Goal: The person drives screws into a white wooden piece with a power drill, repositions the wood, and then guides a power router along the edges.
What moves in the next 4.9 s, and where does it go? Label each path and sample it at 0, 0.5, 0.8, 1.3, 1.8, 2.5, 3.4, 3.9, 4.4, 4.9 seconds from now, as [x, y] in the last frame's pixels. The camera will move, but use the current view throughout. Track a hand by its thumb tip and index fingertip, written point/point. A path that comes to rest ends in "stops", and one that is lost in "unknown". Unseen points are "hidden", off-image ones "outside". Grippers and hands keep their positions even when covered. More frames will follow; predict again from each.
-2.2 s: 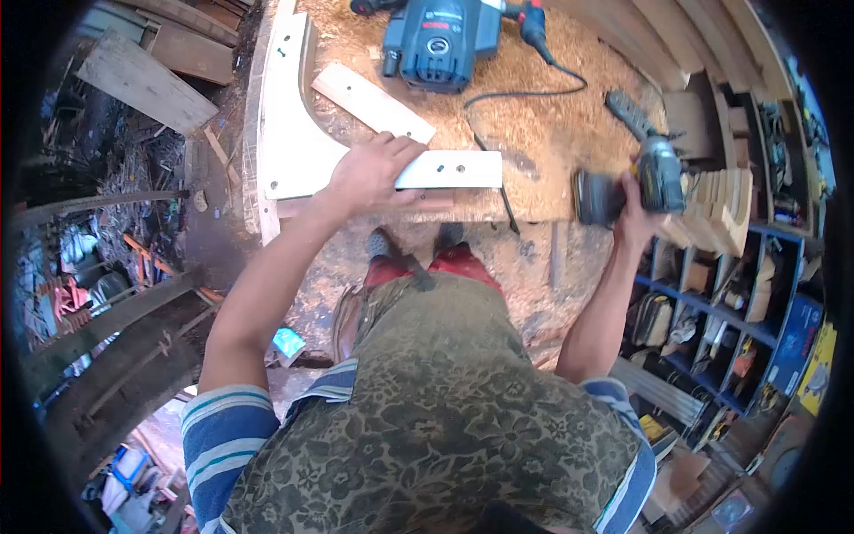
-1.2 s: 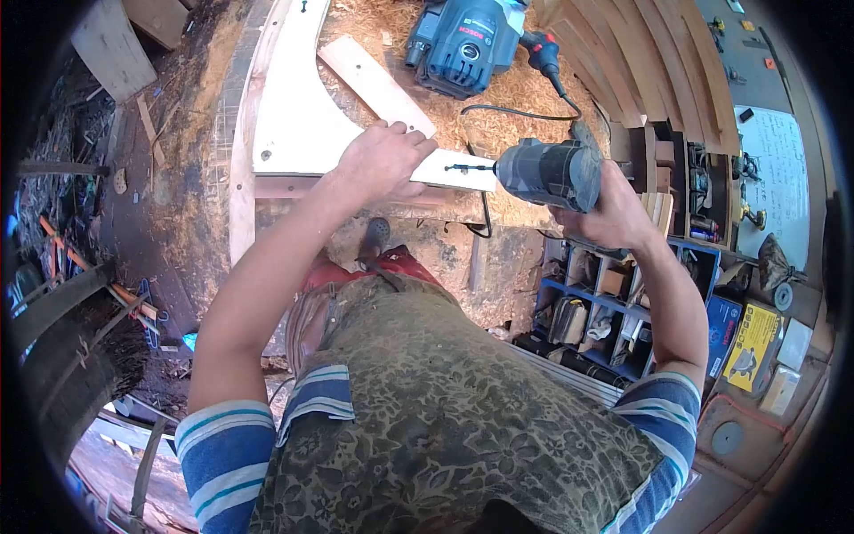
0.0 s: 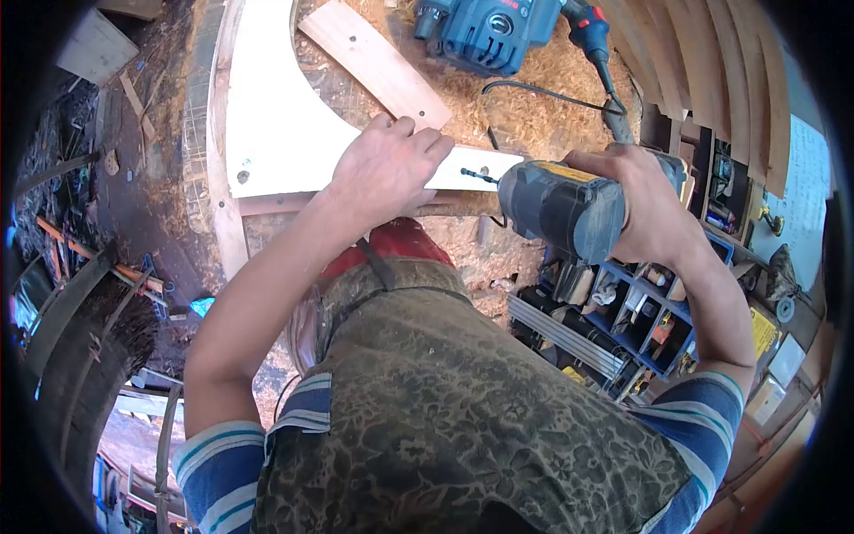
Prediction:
cordless power drill: [567, 210] [567, 204] [566, 203] [566, 187] [658, 226] [619, 224] [626, 189] stops
left hand: [420, 187]/[438, 144] [421, 187]/[440, 142] [421, 186]/[441, 141] [428, 185]/[450, 139] [429, 195]/[442, 138] [239, 203]/[228, 186] [229, 203]/[225, 189] stops
right hand: [581, 230]/[571, 185] [579, 226]/[570, 183] [575, 224]/[572, 184] [584, 188]/[572, 161] [638, 253]/[659, 212] [589, 222]/[608, 192] [624, 176]/[640, 177] [477, 216]/[526, 167] [325, 192]/[336, 104] [323, 190]/[337, 104]

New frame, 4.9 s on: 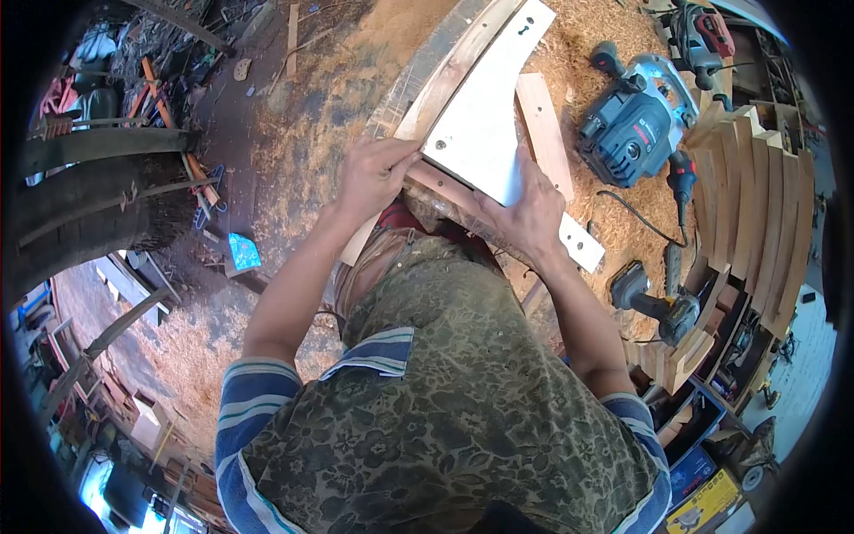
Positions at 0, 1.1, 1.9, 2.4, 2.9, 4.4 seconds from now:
cordless power drill: [662, 308] [662, 308] [690, 342] [701, 319] [719, 309] [728, 329]
white L-shaped wooden piece: [478, 140] [462, 152] [478, 156] [486, 165] [489, 167] [523, 157]
left hand: [417, 156]/[420, 146] [546, 52]/[512, 22] [536, 53]/[502, 31] [540, 54]/[503, 28] [545, 55]/[508, 32] [557, 254]/[587, 222]
right hand: [483, 195]/[526, 146] [640, 301]/[658, 305] [683, 328]/[694, 323] [687, 310]/[703, 297] [708, 295]/[724, 276] [715, 316]/[733, 300]

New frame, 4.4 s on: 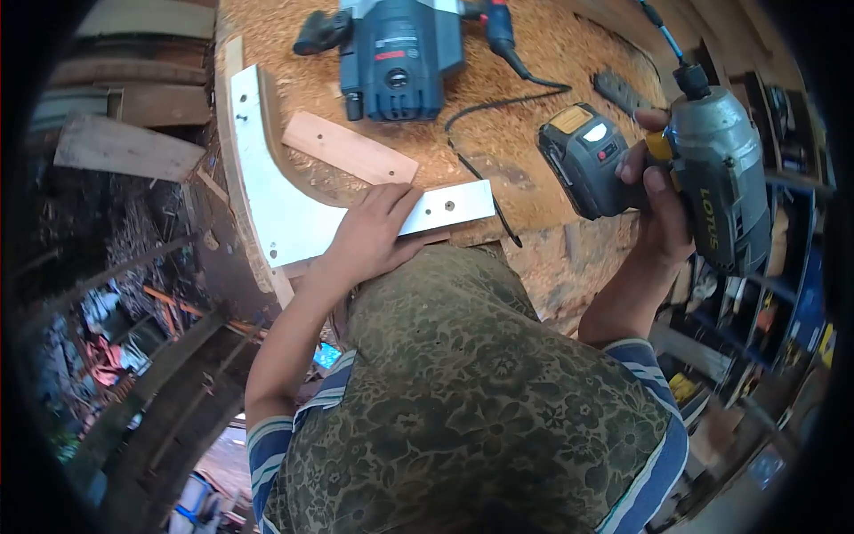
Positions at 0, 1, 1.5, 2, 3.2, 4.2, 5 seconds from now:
cordless power drill: [687, 174] [656, 169] [632, 85] [198, 85] [378, 12] [615, 21] [650, 113]
white L-shaped wooden piece: [296, 224] [280, 198] [281, 225] [256, 236] [322, 231] [306, 225] [299, 228]
left hand: [418, 245]/[417, 192] [394, 139]/[375, 111] [258, 133]/[244, 125] [251, 138]/[236, 132] [252, 108]/[232, 105] [264, 111]/[223, 110] [285, 151]/[239, 147]
right hand: [647, 167]/[667, 108] [625, 174]/[646, 122] [575, 120]/[591, 25] [193, 129]/[204, 83] [373, 69]/outside [561, 70]/outside [626, 130]/[632, 71]

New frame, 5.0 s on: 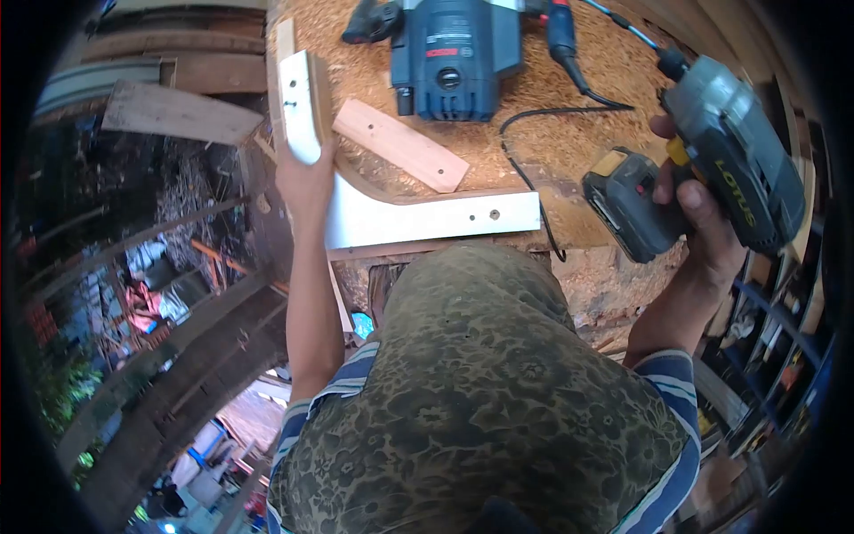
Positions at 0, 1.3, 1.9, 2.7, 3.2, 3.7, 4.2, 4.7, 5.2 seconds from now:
cordless power drill: [707, 167] [622, 296] [336, 159] [520, 135] [481, 157] [503, 140] [513, 171] [547, 116] [473, 133]
white L-shaped wooden piece: [344, 216] [320, 232] [322, 231] [334, 225] [330, 219] [336, 213] [331, 225] [323, 231] [322, 229]
left hand: [335, 141]/[290, 133] [424, 248]/[423, 206] [332, 264]/[326, 241] [367, 221]/[370, 206] [368, 220]/[370, 204] [377, 212]/[380, 198] [372, 226]/[372, 209] [309, 255]/[307, 225] [349, 244]/[358, 200]
right hand: [676, 184]/[695, 112] [584, 305]/[624, 209] [342, 221]/[335, 116] [507, 212]/[514, 98] [460, 200]/[456, 104] [480, 199]/[475, 126] [477, 236]/[485, 156] [519, 172]/[515, 90] [461, 186]/[439, 109]

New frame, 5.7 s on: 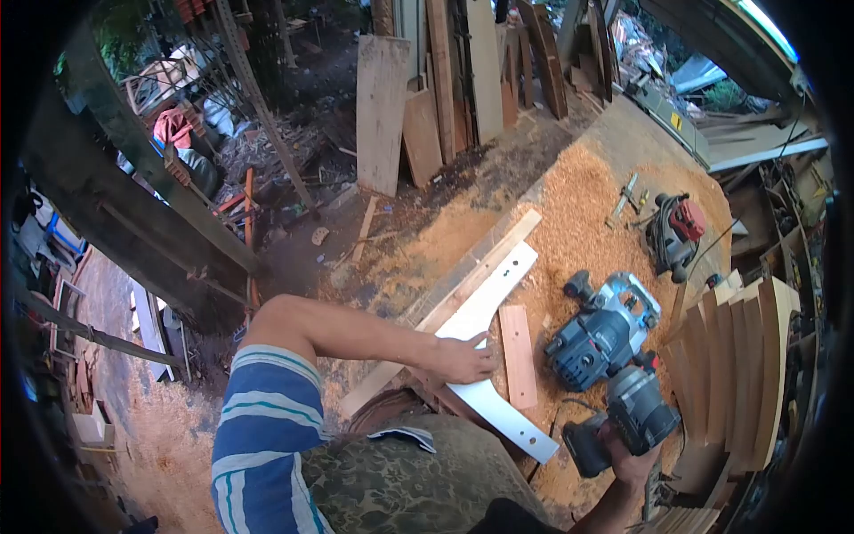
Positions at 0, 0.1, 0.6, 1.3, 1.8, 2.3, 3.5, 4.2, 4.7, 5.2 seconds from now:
cordless power drill: [631, 414] [630, 414] [636, 377] [570, 256] [695, 387] [613, 491] stops
white L-shaped wooden piece: [467, 363] [465, 363] [463, 361] [466, 369] [459, 366] [453, 354] [451, 354] [450, 354] [455, 350] [455, 361]
left hand: [458, 378]/[489, 370] [452, 379]/[484, 371] [499, 320]/[495, 279] [503, 301]/[488, 276] [504, 304]/[486, 278] [498, 308]/[483, 274] [410, 355]/[418, 345] [411, 355]/[415, 350] [476, 318]/[465, 280] [502, 304]/[487, 273]
right hand: [602, 435]/[627, 406] [600, 432]/[621, 405] [609, 400]/[634, 362] [562, 283]/[568, 279] [666, 389]/[686, 360] [614, 476]/[629, 476] [445, 387]/[480, 358] [448, 387]/[471, 356] [437, 383]/[475, 358] [552, 495]/[574, 496]

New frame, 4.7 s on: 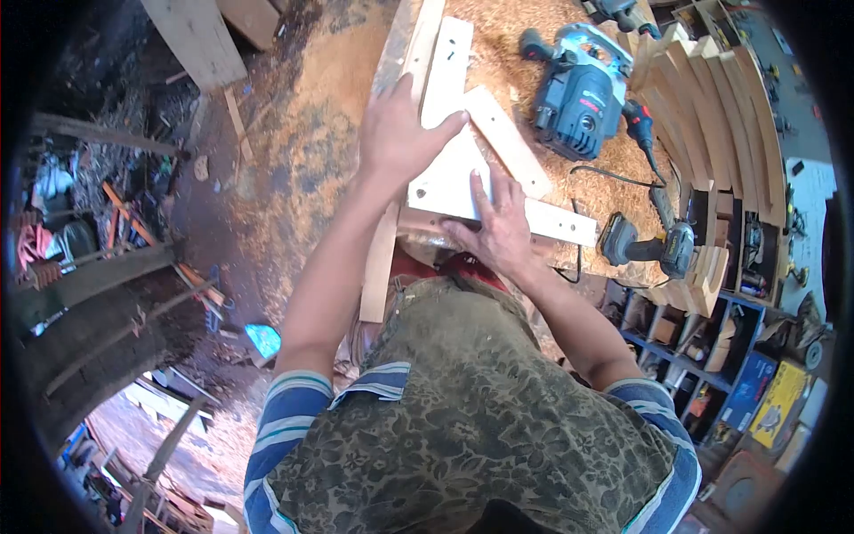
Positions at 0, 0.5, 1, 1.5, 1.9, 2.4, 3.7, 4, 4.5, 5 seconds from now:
cordless power drill: [657, 248] [657, 248] [669, 249] [626, 71] [516, 8] outside outside [512, 0] [507, 0] [501, 1]
white L-shaped wooden piece: [451, 174] [445, 185] [452, 188] [467, 191] stops
left hand: [459, 122]/[412, 83] [463, 94]/[424, 68] [460, 89]/[419, 61] [462, 94]/[423, 68] [458, 94]/[418, 69] [462, 99]/[422, 68] stops
right hand: [450, 223]/[479, 169] [608, 275]/[627, 268] [662, 237]/[677, 231] [616, 93]/[606, 55] [520, 39]/[521, 28] [524, 25]/[529, 22] [532, 25]/[532, 17] [530, 23]/[534, 16] [530, 27]/[524, 11] [534, 27]/[513, 4]

